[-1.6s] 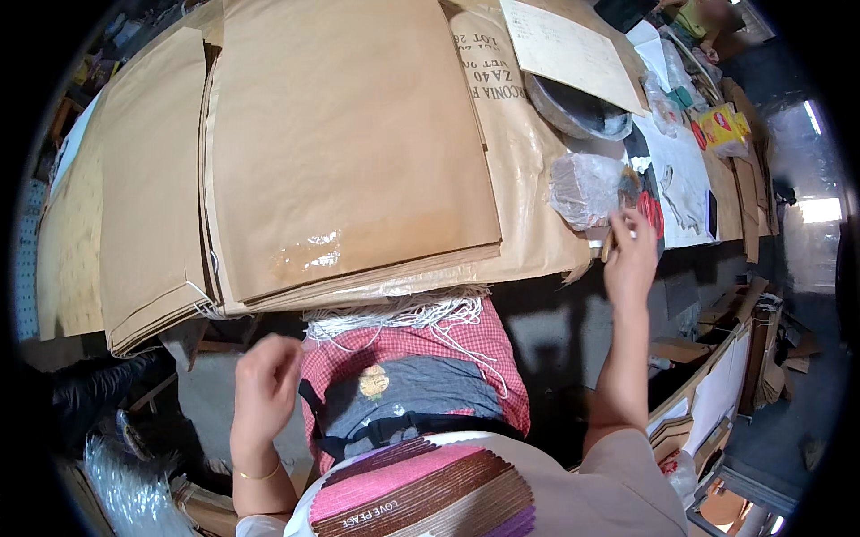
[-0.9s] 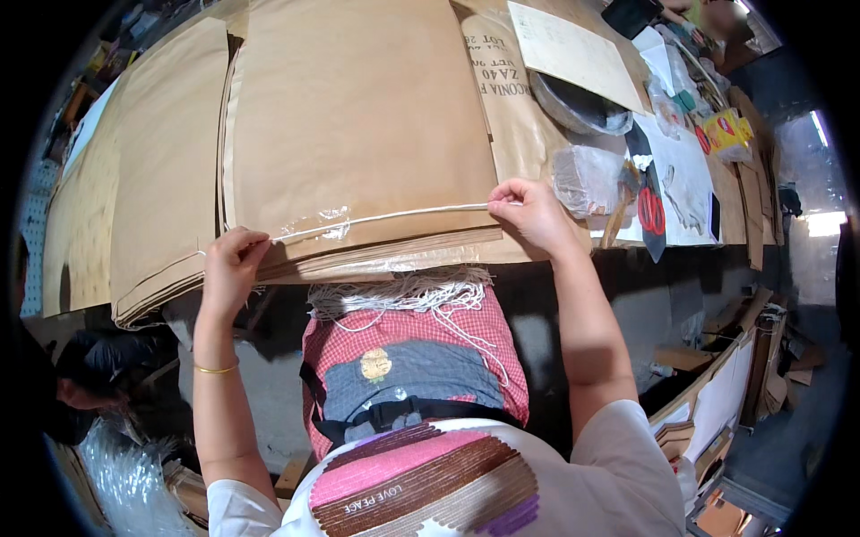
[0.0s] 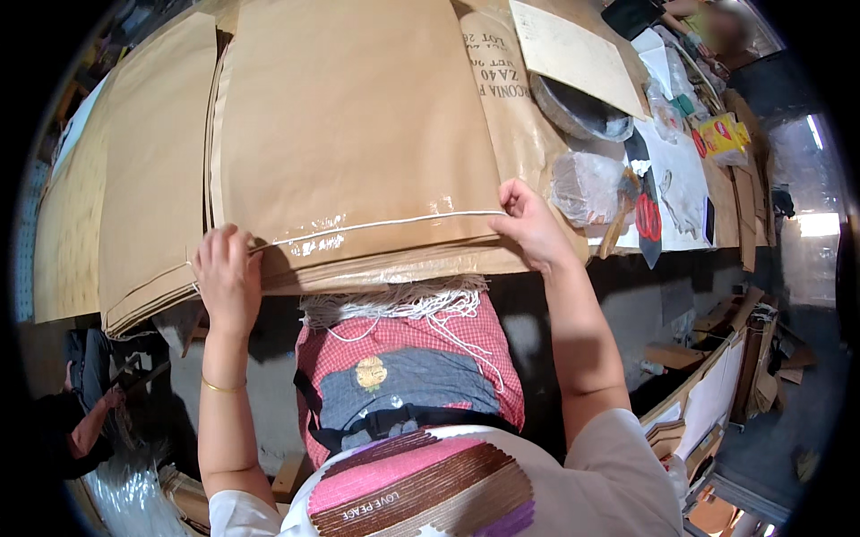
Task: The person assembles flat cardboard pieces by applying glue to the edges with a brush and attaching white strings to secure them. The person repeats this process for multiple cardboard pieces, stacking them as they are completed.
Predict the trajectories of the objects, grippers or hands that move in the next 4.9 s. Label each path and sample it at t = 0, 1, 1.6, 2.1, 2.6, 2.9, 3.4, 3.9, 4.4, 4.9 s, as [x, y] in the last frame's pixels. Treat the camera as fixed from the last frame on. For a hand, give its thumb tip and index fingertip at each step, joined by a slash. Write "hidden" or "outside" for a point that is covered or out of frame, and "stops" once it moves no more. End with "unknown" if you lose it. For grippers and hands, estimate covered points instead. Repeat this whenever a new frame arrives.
wooden-handled glue brush: [621, 215] [621, 215] [621, 215] [621, 215] [621, 215] [621, 215] [621, 215] [627, 197] [621, 219] [305, 226]
flat brown paper bag: [352, 114] [325, 111] [345, 106] [348, 97] [331, 83] [258, 117] [149, 158] [155, 192] stops
white string: [383, 223] [520, 233] [519, 227] [519, 227] [496, 227] [397, 264] [210, 261] [196, 267] stops
left hand: [246, 248]/[245, 240] [271, 247]/[260, 249] [329, 287]/[273, 226] [315, 276]/[257, 226] [257, 254]/[221, 243] [185, 298]/[193, 306] [98, 284]/[92, 287] [337, 352]/[336, 344] [328, 352]/[331, 337] [291, 308]/[289, 302]
right hand: [484, 221]/[499, 206] [454, 206]/[467, 209] [411, 248]/[441, 191] [474, 217]/[492, 192] [512, 215]/[513, 192] [425, 223]/[423, 216] [210, 254]/[230, 210] [625, 231]/[615, 200] [611, 221]/[616, 210] [299, 216]/[309, 225]

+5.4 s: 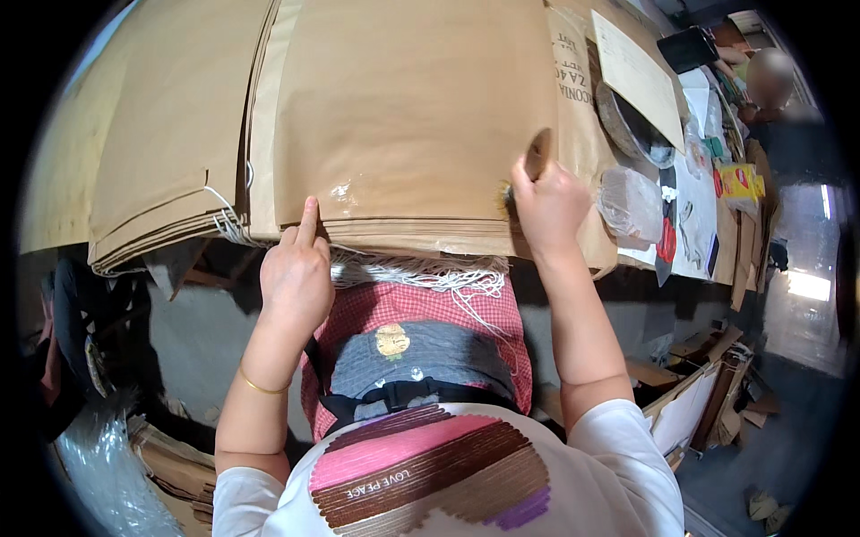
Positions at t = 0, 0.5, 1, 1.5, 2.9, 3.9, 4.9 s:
wooden-handled glue brush: [527, 172] [417, 197] [572, 192] [647, 214] stops
flat brown paper bag: [410, 94] [410, 94] [410, 94] [410, 94] [425, 89] [412, 77] [425, 66]
white string: hidden hidden hidden [421, 334] [441, 194] hidden [544, 236]
left hand: [312, 263]/[312, 259] [304, 261]/[303, 259] [305, 262]/[301, 265] [389, 343]/[393, 344] [305, 220]/[332, 193] [313, 185]/[299, 187] [357, 253]/[309, 168]
right hand: [521, 160]/[534, 178] [404, 188]/[411, 190] [571, 179]/[568, 175] [472, 311]/[474, 267] [537, 219]/[561, 218] [512, 187]/[526, 190] [442, 219]/[489, 166]

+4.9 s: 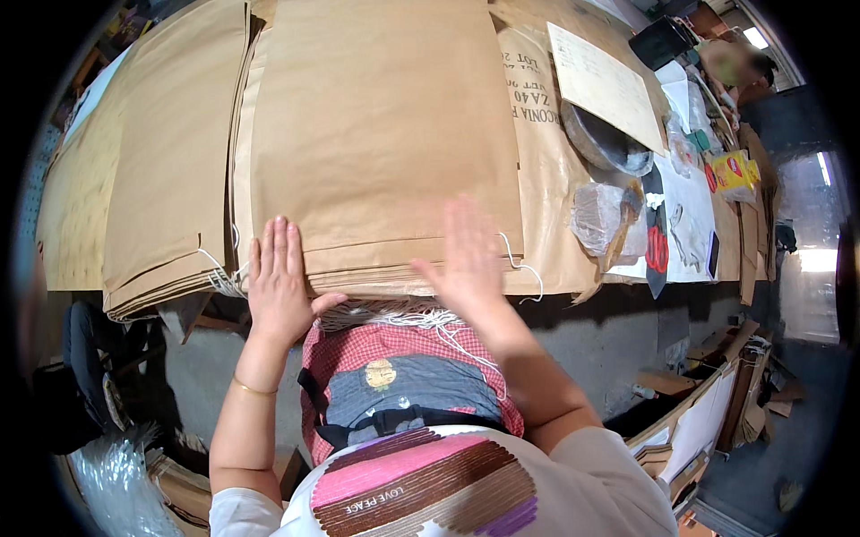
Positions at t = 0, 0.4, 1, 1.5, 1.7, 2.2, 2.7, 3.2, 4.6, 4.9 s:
wooden-handled glue brush: [621, 231] [621, 231] [621, 231] [621, 231] [621, 231] [619, 224] [641, 143] [655, 140] [497, 229] [531, 218]
flat brown paper bag: [382, 114] [382, 98] [185, 119] [143, 165] [143, 178] [183, 141] stops
white string: [517, 264] [454, 263] [329, 261] [232, 288] [227, 259] stops
left hand: [341, 297]/[289, 223] [288, 253]/[267, 220] [144, 298]/[146, 300] [224, 254]/[195, 236] [221, 261]/[200, 233] [296, 292]/[280, 219] [318, 292]/[285, 250] [348, 326]/[355, 314] [305, 317]/[302, 313] [303, 317]/[301, 314]
right hand: [416, 259]/[456, 202] [495, 232]/[513, 207] [349, 224]/[347, 194] [279, 339]/[264, 293] [487, 269]/[481, 265] [625, 257]/[626, 218] [631, 134]/[630, 147] [652, 124]/[653, 143] [495, 224]/[500, 228] [546, 209]/[535, 205]

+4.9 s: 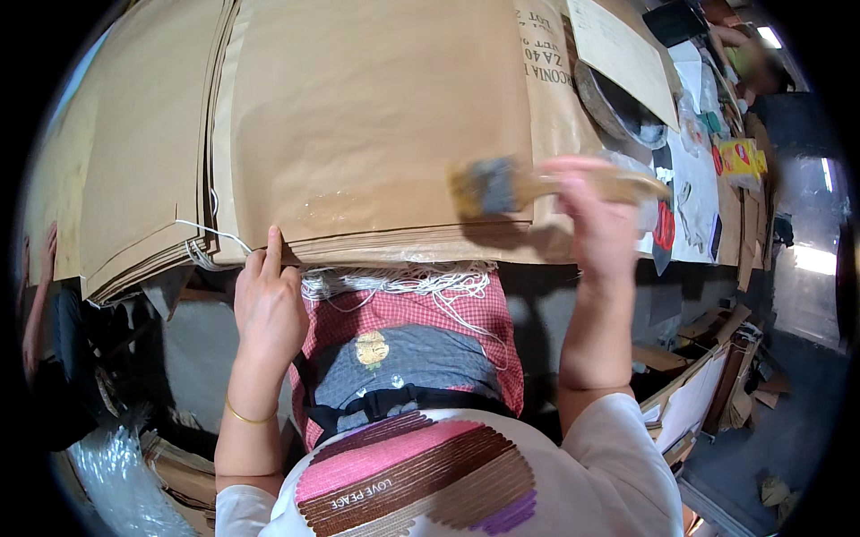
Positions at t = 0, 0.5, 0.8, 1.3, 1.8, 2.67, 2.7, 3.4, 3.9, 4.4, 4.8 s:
wooden-handled glue brush: [548, 184] [646, 225] stops
flat brown paper bag: [379, 101] [379, 101] [379, 101] [379, 101] [383, 82] [370, 83] [370, 81] [376, 72] [329, 48] [155, 105] [142, 125]
white string: hidden [405, 346] [391, 269] [397, 194] [401, 195] [563, 226] [564, 227] [568, 226] [507, 236] [264, 216] [169, 277]
left hand: [289, 289]/[287, 287] [393, 388]/[394, 387] [234, 300]/[238, 288] [274, 214]/[270, 208] [276, 222]/[278, 214] [284, 203]/[271, 209] [284, 204]/[272, 210] [295, 227]/[255, 187] [228, 233]/[212, 233] [94, 258]/[105, 269] [77, 262]/[65, 275]
right hand: [564, 175]/[552, 169] [424, 343]/[414, 318] [547, 275]/[530, 267] [515, 195]/[518, 190] [503, 214]/[528, 206] [484, 180]/[500, 185] [483, 182]/[500, 187] [505, 200]/[538, 175] [516, 203]/[511, 181] [297, 161]/[296, 142] [227, 298]/[215, 252]

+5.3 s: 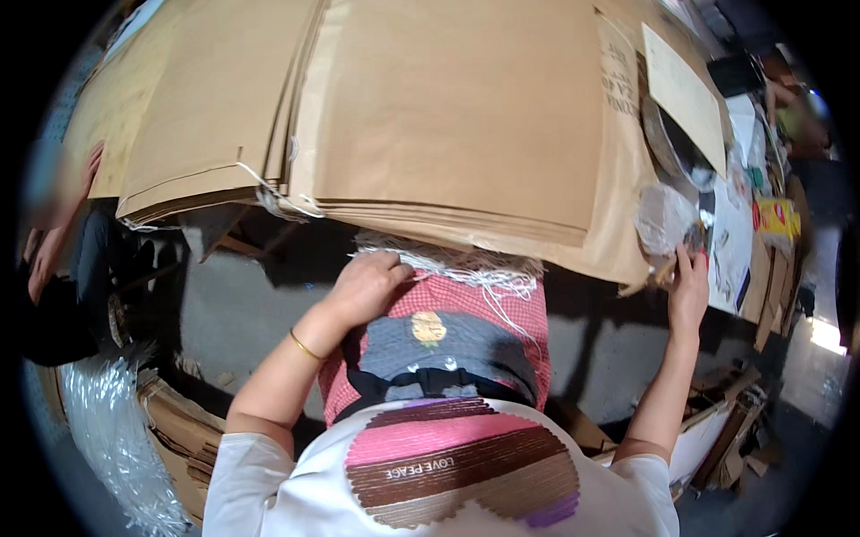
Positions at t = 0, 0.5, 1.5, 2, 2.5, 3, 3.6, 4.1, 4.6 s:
wooden-handled glue brush: [691, 247] [572, 243] [607, 189] [691, 249] stops
flat brown paper bag: [457, 97] [457, 97] [457, 97] [457, 97] [457, 97] [477, 84] [472, 78] [466, 75] [477, 69]
white string: hidden [403, 276] [424, 301] [440, 320] [488, 189] [478, 185] [465, 188] [520, 198] [569, 210]
left hand: [403, 286]/[402, 277] [381, 289]/[388, 272] [353, 237]/[348, 243] [429, 338]/[415, 340] [342, 181]/[352, 172] [347, 164]/[347, 148] [367, 204]/[381, 177] [355, 168]/[346, 165] [396, 215]/[347, 149]
right hand: [683, 270]/[682, 246] [577, 230]/[572, 223] [591, 171]/[588, 177] [608, 268]/[611, 237] [608, 221]/[600, 214] [572, 213]/[586, 211] [559, 209]/[558, 202] [550, 187]/[567, 193] [550, 206]/[596, 184]

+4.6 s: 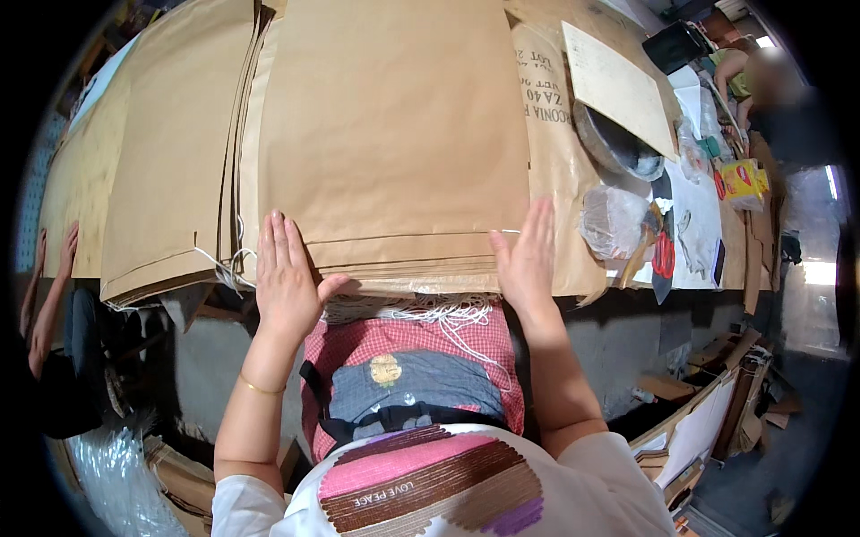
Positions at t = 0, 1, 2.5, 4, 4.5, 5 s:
wooden-handled glue brush: [644, 244] [644, 244] [658, 149] [501, 221] [640, 230] [637, 243]
flat brown paper bag: [392, 114] [154, 145] [178, 138] stops
white string: [509, 232] [226, 231] [204, 263] stops
white string: hidden hidden [388, 331] hidden [345, 344] [410, 271]
left hand: [341, 271]/[286, 217] [89, 272]/[88, 280] [360, 349]/[358, 348] [304, 301]/[303, 298] [340, 352]/[336, 351] [257, 287]/[261, 278]
right hand: [490, 232]/[533, 200] [237, 213]/[237, 195] [654, 132]/[655, 154] [505, 211]/[518, 217] [617, 260]/[618, 235] [546, 269]/[538, 264]

